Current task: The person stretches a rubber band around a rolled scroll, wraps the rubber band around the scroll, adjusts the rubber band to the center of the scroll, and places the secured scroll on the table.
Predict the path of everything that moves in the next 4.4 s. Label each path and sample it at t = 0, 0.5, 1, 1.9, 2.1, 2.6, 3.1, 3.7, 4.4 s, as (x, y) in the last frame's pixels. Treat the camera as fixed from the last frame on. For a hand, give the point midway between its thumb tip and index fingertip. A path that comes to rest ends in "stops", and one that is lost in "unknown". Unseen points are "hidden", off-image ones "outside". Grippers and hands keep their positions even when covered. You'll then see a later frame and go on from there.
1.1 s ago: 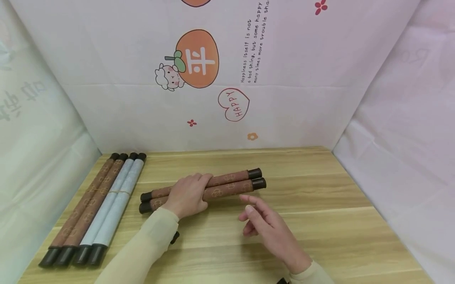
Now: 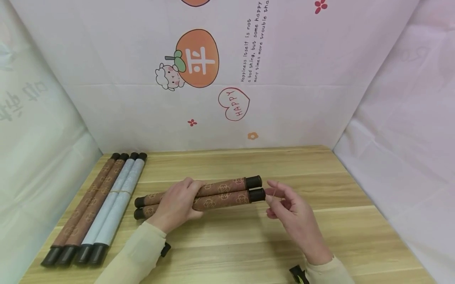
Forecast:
brown patterned rolled scroll: (200, 197) (200, 201) (205, 205) (205, 208) (203, 212) (204, 216) (204, 216) (201, 215) (199, 217)
thin yellow rubber band: (274, 193) (267, 199) (260, 205) (256, 208) (253, 211) (252, 215) (248, 216) (240, 205) (241, 212)
left hand: (209, 199) (209, 201) (213, 206) (227, 209) (237, 211) (245, 216) (240, 216) (234, 204) (234, 202)
right hand: (271, 190) (266, 198) (257, 202) (254, 210) (252, 212) (252, 216) (256, 217) (250, 224) (249, 252)

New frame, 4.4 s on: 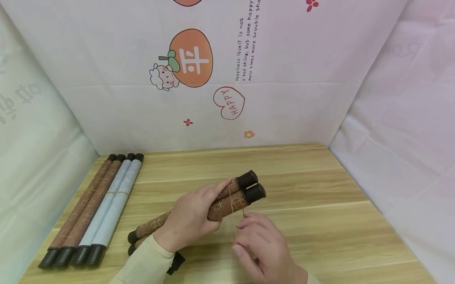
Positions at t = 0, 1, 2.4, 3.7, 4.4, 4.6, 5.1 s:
brown patterned rolled scroll: (195, 215) (190, 209) (186, 201) (189, 210) (176, 209) (175, 210) (172, 213)
thin yellow rubber band: (235, 209) (232, 201) (231, 207) (229, 210) (244, 212) (249, 205) (244, 201)
left hand: (229, 200) (221, 191) (211, 183) (216, 204) (224, 201) (227, 202) (233, 203)
right hand: (243, 248) (241, 224) (269, 223) (259, 191) (250, 192) (246, 194) (242, 194)

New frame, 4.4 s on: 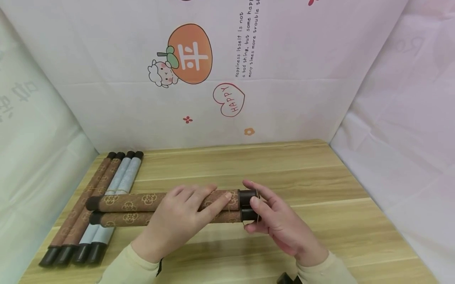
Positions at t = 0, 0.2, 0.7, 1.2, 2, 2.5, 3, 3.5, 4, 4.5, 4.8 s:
brown patterned rolled scroll: (176, 208) (174, 210) (172, 212) (171, 212) (176, 214) (173, 215) (173, 218) (174, 220) (175, 223) (181, 225) (185, 225)
thin yellow rubber band: (244, 211) (249, 203) (244, 199) (243, 208) (237, 206) (235, 204) (238, 205) (237, 206) (238, 209) hidden hidden
left hand: (224, 199) (227, 201) (233, 202) (233, 205) (227, 200) (225, 198) (230, 203) (226, 201) (225, 200) (231, 203) (231, 210)
right hand: (251, 191) (246, 192) (242, 193) (240, 197) (245, 199) (254, 204) (248, 204) (246, 202) (246, 206) (245, 209) (240, 212)

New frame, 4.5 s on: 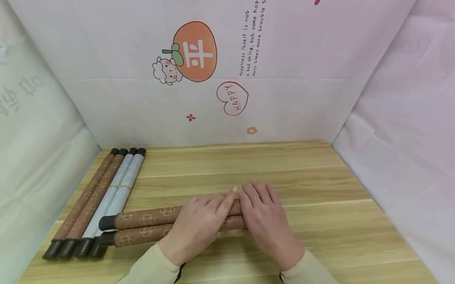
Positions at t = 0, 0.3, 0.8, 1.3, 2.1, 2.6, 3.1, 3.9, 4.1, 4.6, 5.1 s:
brown patterned rolled scroll: (184, 222) (188, 222) (195, 220) (203, 217) (207, 214) (205, 214) (207, 215) (214, 218) (213, 219) stops
left hand: (233, 201) (234, 208) (230, 211) (209, 212) (188, 213) (187, 213) (190, 216) (197, 218) (196, 217) stops
right hand: (248, 208) (242, 211) (244, 213) (250, 213) (253, 210) (263, 208) (255, 211) (237, 218) (238, 219) (256, 214) (254, 214)

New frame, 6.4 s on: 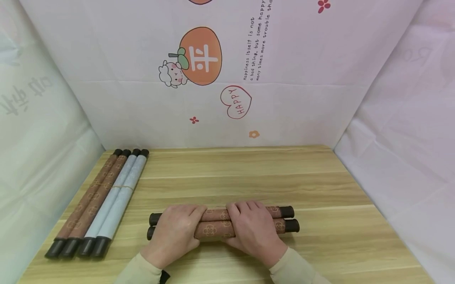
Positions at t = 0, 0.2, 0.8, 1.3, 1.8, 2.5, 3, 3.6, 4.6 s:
thin yellow rubber band: hidden hidden (243, 216) (242, 217) hidden hidden (234, 217) (235, 218) hidden
right hand: (231, 223) (233, 223) (254, 214) (249, 218) (240, 223) (226, 225) (243, 217) (247, 220) (233, 224)

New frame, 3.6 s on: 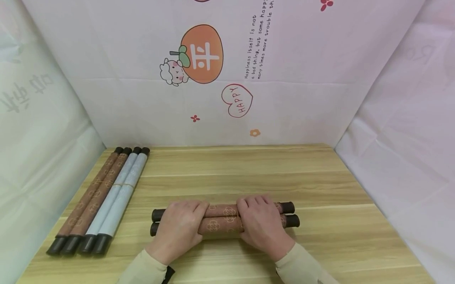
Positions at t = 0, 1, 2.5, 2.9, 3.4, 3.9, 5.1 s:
thin yellow rubber band: (235, 217) hidden (233, 221) (233, 220) (229, 210) (228, 207) (232, 209)
left hand: (208, 217) (211, 219) (212, 219) (210, 219) (208, 216) (206, 205) (207, 207)
right hand: (247, 219) (233, 222) (233, 224) (232, 223) (236, 212) (237, 207) (236, 200)

